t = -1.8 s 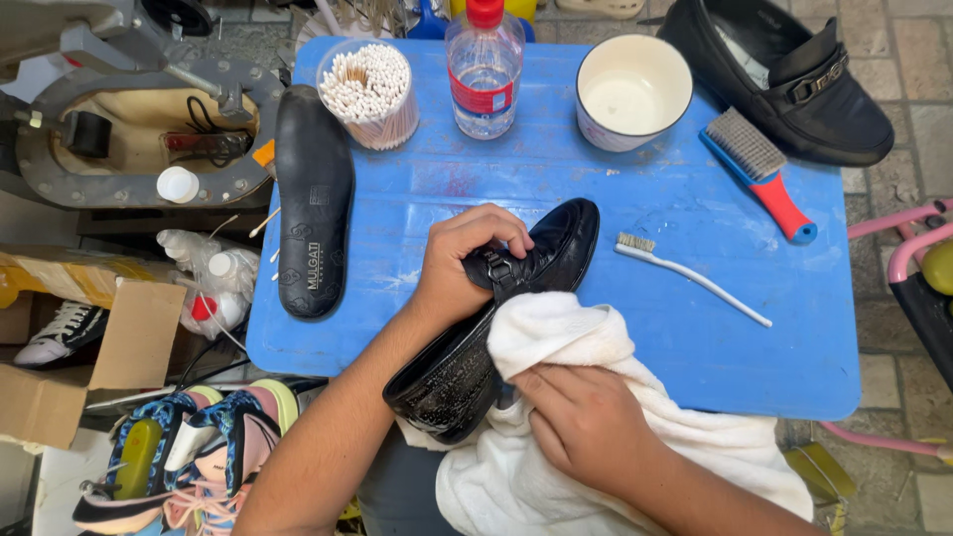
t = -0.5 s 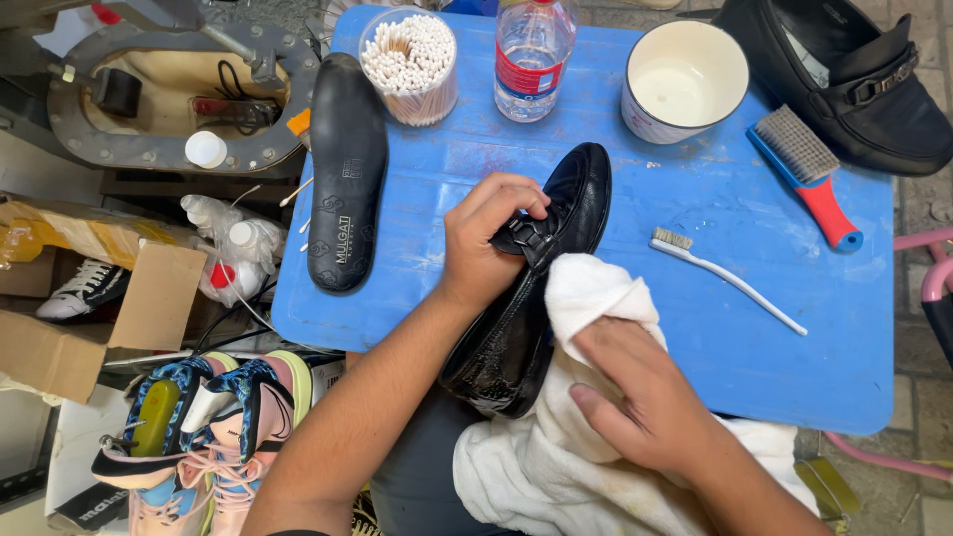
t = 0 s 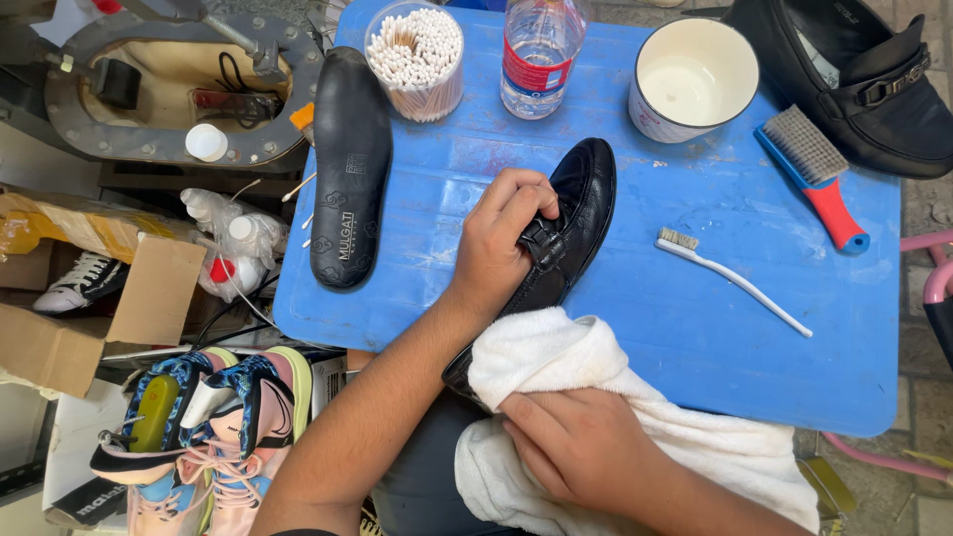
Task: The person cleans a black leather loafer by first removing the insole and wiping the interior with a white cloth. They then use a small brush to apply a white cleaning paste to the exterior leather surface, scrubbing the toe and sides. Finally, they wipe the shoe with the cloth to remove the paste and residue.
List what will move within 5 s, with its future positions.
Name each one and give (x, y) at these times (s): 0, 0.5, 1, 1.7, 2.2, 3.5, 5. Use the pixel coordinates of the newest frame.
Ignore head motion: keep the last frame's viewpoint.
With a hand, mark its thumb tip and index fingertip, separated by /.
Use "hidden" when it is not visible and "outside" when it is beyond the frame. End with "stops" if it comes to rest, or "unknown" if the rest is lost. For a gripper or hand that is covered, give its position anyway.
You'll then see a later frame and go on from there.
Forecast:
black leather loafer: (548, 268) (540, 280) (540, 269) (554, 265) (544, 273) (534, 277) (544, 243)
white towel: (596, 417) (600, 433) (604, 429) (604, 423) (617, 411) (608, 443) (593, 446)
left hand: (557, 221)/(546, 208) (556, 224)/(548, 212) (547, 212)/(534, 197) (483, 309)/(501, 282) (528, 421)/(489, 380) (512, 415)/(492, 362) (502, 334)/(500, 340)
right hand: (518, 442)/(502, 402) (571, 473)/(546, 458) (584, 389)/(572, 352) (619, 380)/(599, 344) (698, 341)/(677, 319) (599, 417)/(578, 396) (546, 386)/(536, 365)

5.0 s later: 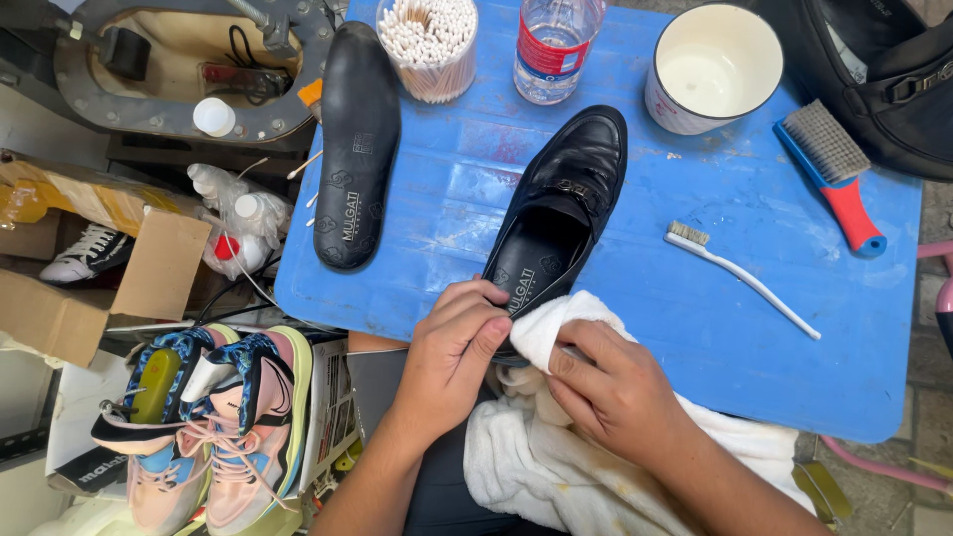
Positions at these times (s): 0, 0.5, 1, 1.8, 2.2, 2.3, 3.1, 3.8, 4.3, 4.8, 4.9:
black leather loafer: (554, 231) (564, 230) (567, 234) (577, 230) (554, 211) (548, 210) (534, 208) (535, 207) (512, 221) (511, 247) (512, 247)
white towel: (596, 439) (603, 438) (604, 437) (613, 440) (612, 445) (613, 445) (614, 441) (614, 444) (601, 434) (629, 427) (645, 427)
left hand: (507, 322)/(505, 329) (521, 325)/(520, 331) (524, 320)/(519, 331) (527, 319)/(520, 333) (500, 309)/(511, 327) (507, 316)/(512, 339) (527, 324)/(532, 341) (509, 326)/(521, 334) (516, 360)/(491, 322) (497, 356)/(455, 345) (496, 354)/(455, 325)
right hand: (550, 377)/(541, 355) (541, 359)/(546, 341) (538, 360)/(541, 344) (553, 375)/(562, 361) (536, 402)/(546, 388) (543, 400)/(537, 381) (579, 389)/(577, 360) (550, 391)/(567, 351) (609, 423)/(617, 337) (686, 386)/(703, 340) (740, 386)/(772, 331)

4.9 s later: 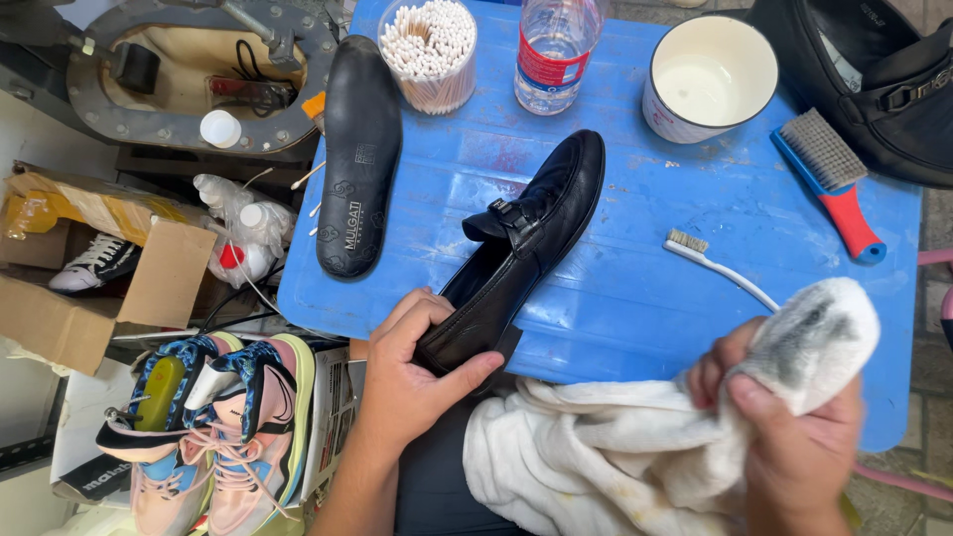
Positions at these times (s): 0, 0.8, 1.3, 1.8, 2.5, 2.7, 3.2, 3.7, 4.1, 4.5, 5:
black leather loafer: (514, 253) (543, 257) (548, 261) (548, 262) (550, 265) (536, 266) (558, 273) (552, 268) (540, 292) stops
white towel: (648, 432) (617, 425) (619, 432) (618, 436) (618, 432) (629, 436) (621, 442) (621, 441) (616, 437) (619, 436) (624, 435)
left hand: (499, 359)/(458, 330) (576, 311)/(532, 298) (554, 249)/(553, 266) (554, 245)/(556, 261) (543, 231)/(549, 250) (517, 217)/(537, 238) (553, 236)/(558, 269) (572, 314)/(581, 258) (518, 372)/(545, 320) (573, 297)/(585, 299) (561, 294)/(569, 313)
right hand: (743, 391)/(774, 336) (644, 298)/(639, 255) (608, 336)/(598, 283) (602, 328)/(603, 276) (612, 351)/(599, 339) (701, 354)/(639, 326) (604, 348)/(592, 326) (599, 344)/(596, 304) (648, 327)/(655, 266) (630, 332)/(626, 296) (618, 319)/(616, 271)

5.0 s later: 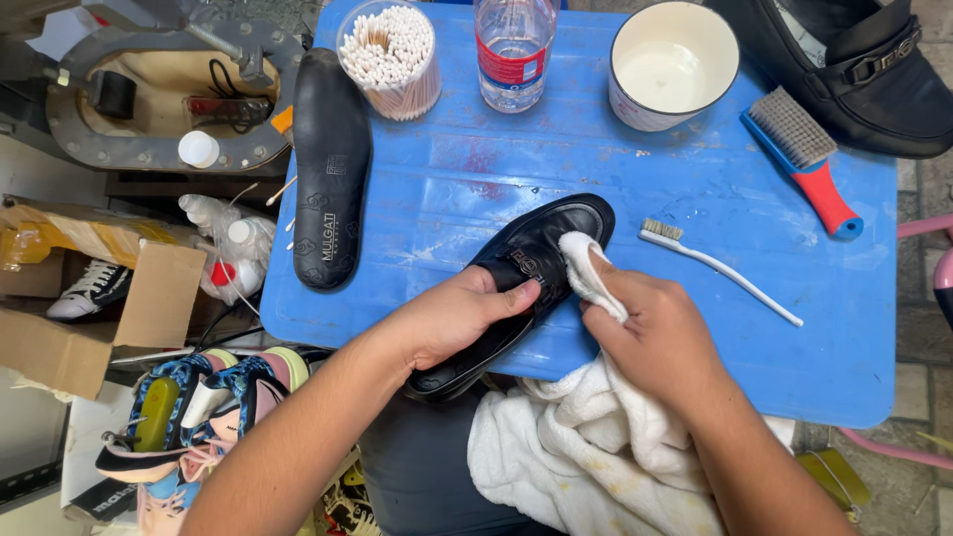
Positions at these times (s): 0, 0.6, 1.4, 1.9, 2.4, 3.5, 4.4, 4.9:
black leather loafer: (514, 290) (517, 286) (518, 265) (523, 269) (526, 267) (522, 269) (538, 264) (511, 294)
white towel: (603, 424) (607, 437) (600, 427) (589, 421) (593, 436) (597, 448) (610, 442) (619, 476)
left hand: (534, 290)/(547, 308) (504, 228)/(531, 254) (479, 205)/(540, 227) (535, 262)/(545, 249) (533, 262)/(542, 252) (529, 261)/(539, 252) (510, 321)/(506, 311) (480, 363)/(452, 347)
right hand: (591, 310)/(585, 264) (578, 365)/(563, 322) (584, 309)/(594, 257) (604, 302)/(595, 256) (586, 361)/(556, 330) (582, 380)/(558, 343) (643, 367)/(622, 344) (597, 423)/(604, 387)

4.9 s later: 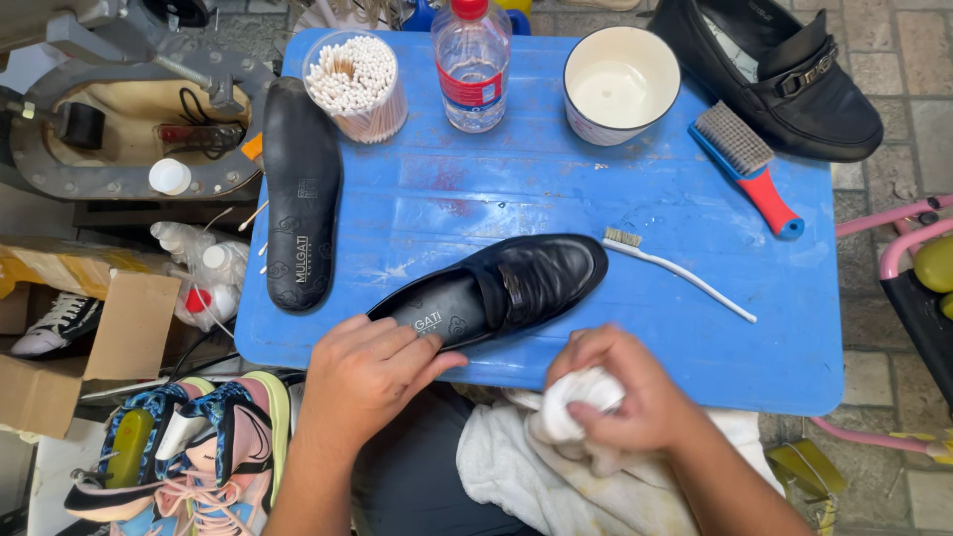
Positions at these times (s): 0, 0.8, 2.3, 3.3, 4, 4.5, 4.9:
black leather loafer: (488, 295) (477, 299) (477, 299) (520, 291) (488, 343) (482, 317) (492, 322)
white towel: (596, 462) (676, 484) (532, 480) (545, 460) stops
white toothbrush: (681, 271) (681, 271) (681, 271) (719, 202) (655, 106) (638, 182) (623, 252)
left hand: (460, 359)/(433, 345) (544, 447)/(550, 425) (470, 447)/(473, 437) (561, 361)/(509, 275) (473, 378)/(485, 341) (452, 351)/(477, 324) (496, 281)/(532, 208)

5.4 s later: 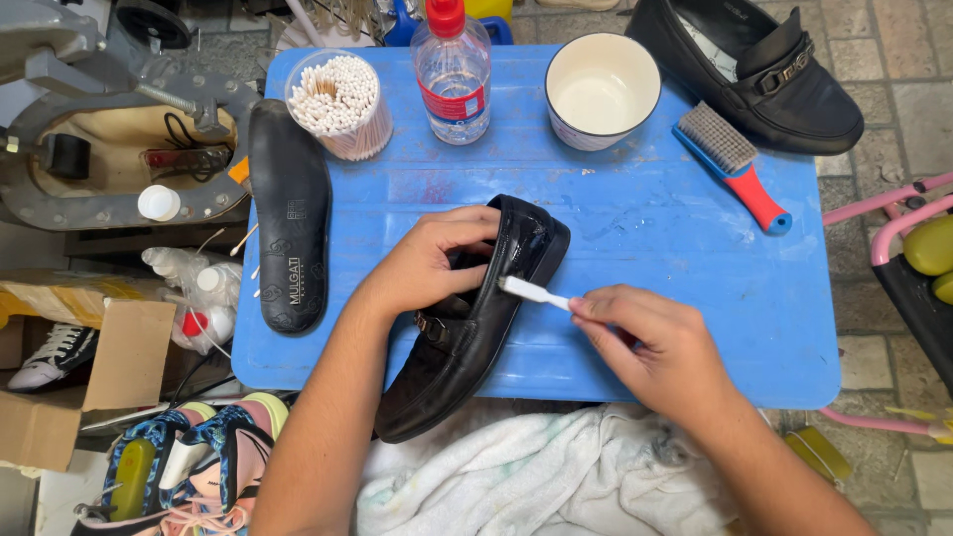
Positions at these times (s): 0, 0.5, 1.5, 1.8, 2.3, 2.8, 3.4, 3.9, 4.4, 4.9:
white toothbrush: (573, 305) (592, 252) (561, 324) (589, 279) (576, 268) (583, 303) (577, 297) (597, 273) (655, 134) (631, 117)
left hand: (497, 276)/(517, 237) (501, 289)/(520, 232) (468, 264)/(517, 234) (462, 276)/(515, 237) (466, 278)/(512, 233) (465, 269)/(509, 223) (444, 237)/(507, 224) (437, 240)/(506, 219) (439, 246)/(510, 221) (447, 247)/(515, 212)
right hand: (595, 311)/(593, 299) (601, 277)/(598, 264) (583, 328)/(579, 313) (593, 298)/(594, 286) (586, 286)/(582, 271) (585, 342)/(582, 327) (578, 325)/(575, 313) (598, 291)/(602, 277) (656, 150)/(657, 138) (632, 124)/(631, 122)

